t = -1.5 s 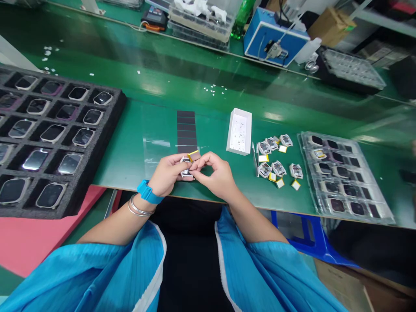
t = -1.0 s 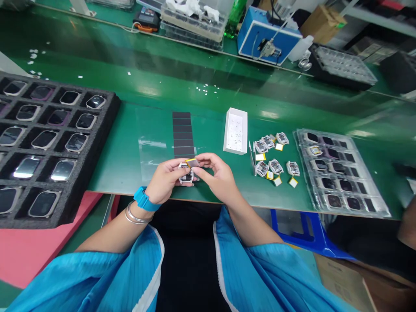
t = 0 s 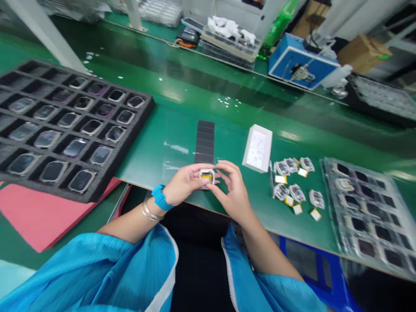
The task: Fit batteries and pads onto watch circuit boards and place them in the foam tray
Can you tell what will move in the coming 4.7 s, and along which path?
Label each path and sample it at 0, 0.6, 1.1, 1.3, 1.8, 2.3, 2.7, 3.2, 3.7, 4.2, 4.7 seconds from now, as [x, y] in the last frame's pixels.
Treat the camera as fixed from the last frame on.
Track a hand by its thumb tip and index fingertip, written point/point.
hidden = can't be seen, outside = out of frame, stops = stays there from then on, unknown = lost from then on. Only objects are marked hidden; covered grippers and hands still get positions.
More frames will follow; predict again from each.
silver watch body with battery: [207, 177] [84, 144] hidden hidden hidden hidden hidden hidden hidden hidden hidden
silver watch body with battery: [281, 168] [281, 168] [281, 168] [281, 168] [288, 175] [295, 174] [216, 175] [208, 175] [211, 175] [205, 175] [205, 181]
left hand: [216, 180]/[217, 168] [71, 146]/[77, 128] unknown
right hand: [211, 184]/[215, 167] [203, 188]/[205, 171] [319, 167]/[316, 163] [301, 170]/[301, 166] [284, 177]/[288, 169] [287, 175]/[296, 169] [217, 189]/[220, 182] [216, 184]/[211, 188] [237, 172]/[232, 169] [215, 178]/[209, 182] [211, 176]/[209, 179]

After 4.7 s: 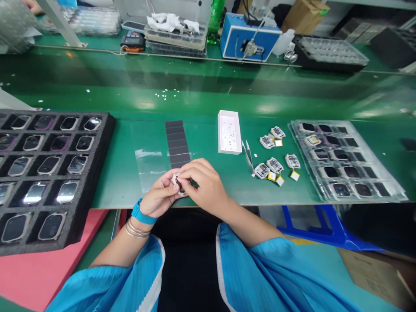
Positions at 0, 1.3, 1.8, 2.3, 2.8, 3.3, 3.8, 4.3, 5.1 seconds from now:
silver watch body with battery: [179, 183] [184, 187] [185, 189] [184, 183] [173, 178] [175, 176] [176, 176] [177, 180] [178, 181]
left hand: [182, 186]/[184, 173] [183, 190]/[190, 176] [182, 191]/[191, 178] [191, 181]/[191, 177] [178, 173]/[179, 169] [178, 172]/[180, 167] [182, 172]/[182, 169] [186, 177]/[186, 173] [186, 177]/[186, 173]
right hand: [181, 176]/[180, 180] [196, 184]/[188, 175] [198, 193]/[190, 188] [185, 172]/[181, 172] [193, 178]/[190, 178] [191, 179]/[190, 181] [193, 183]/[195, 186] [181, 183]/[186, 178] [182, 178]/[187, 167]

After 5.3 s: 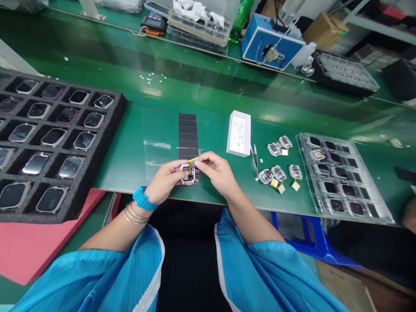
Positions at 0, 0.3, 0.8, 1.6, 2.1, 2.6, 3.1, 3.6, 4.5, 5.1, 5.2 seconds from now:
silver watch body with battery: [188, 172] [187, 175] [184, 171] [30, 154] hidden hidden hidden hidden hidden hidden hidden
silver watch body with battery: [278, 173] [278, 173] [278, 173] [278, 173] [278, 173] [279, 172] [277, 171] [204, 174] [186, 172] stops
left hand: [196, 174]/[196, 164] [197, 176]/[196, 166] [185, 168]/[190, 160] [5, 147]/[31, 141] unknown
right hand: [194, 162]/[196, 163] [193, 164]/[193, 165] [190, 175]/[184, 177] [179, 182]/[176, 166] [304, 156]/[305, 149] [276, 176]/[276, 167] [274, 171]/[272, 165] [207, 183]/[207, 170] [193, 178]/[191, 182] [230, 153]/[228, 150] [200, 172]/[199, 174]

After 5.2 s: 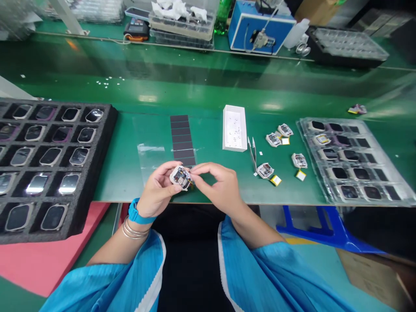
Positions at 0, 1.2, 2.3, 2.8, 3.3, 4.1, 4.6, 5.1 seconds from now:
silver watch body with battery: [181, 178] [188, 185] [172, 174] [175, 175] [172, 174] [177, 178] stops
left hand: [184, 186]/[179, 164] [187, 185]/[192, 170] [178, 168]/[175, 165] [179, 168]/[175, 167] [178, 169]/[174, 167] [184, 173]/[181, 168] [185, 175]/[182, 171] [184, 176]/[181, 171]
right hand: [193, 175]/[192, 177] [194, 170]/[188, 164] [189, 177]/[188, 179] [195, 187]/[194, 192] [191, 178]/[192, 176] [194, 182]/[196, 185] [178, 184]/[187, 176] [183, 182]/[182, 186]

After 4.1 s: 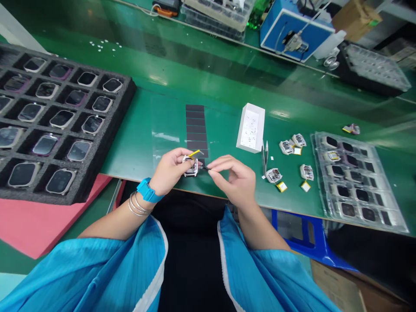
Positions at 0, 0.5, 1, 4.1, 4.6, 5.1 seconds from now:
purple watch body with battery: [353, 129] [353, 129] [353, 129] [353, 129] [353, 129] [369, 89]
small black adhesive pad: [205, 167] [196, 165] hidden hidden hidden hidden
right hand: [210, 171]/[212, 175] [192, 170]/[203, 164] [196, 170]/[195, 173] unknown

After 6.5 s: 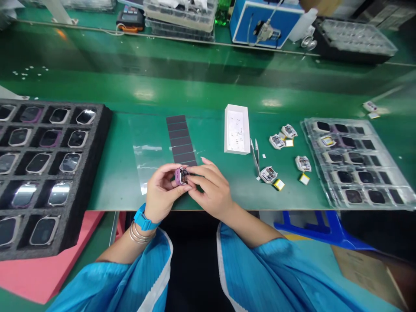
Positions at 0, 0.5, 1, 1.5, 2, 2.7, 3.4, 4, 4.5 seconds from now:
purple watch body with battery: [181, 176] [187, 181] [186, 182] [184, 183] [187, 190] [170, 175] [169, 175] [175, 179] [176, 180]
left hand: [193, 188]/[180, 167] [190, 192]/[186, 168] [193, 196]/[185, 171] [186, 191]/[181, 169] [190, 192]/[190, 178] [174, 170]/[172, 163] [172, 170]/[170, 166] [181, 175]/[179, 168] [186, 179]/[183, 176]
right hand: [188, 182]/[183, 185] [215, 167]/[212, 166] [195, 181]/[192, 186] [208, 190]/[209, 174] [192, 179]/[184, 174] [190, 174]/[186, 170] [186, 177]/[185, 180] [180, 180]/[184, 180] [182, 184]/[186, 180]

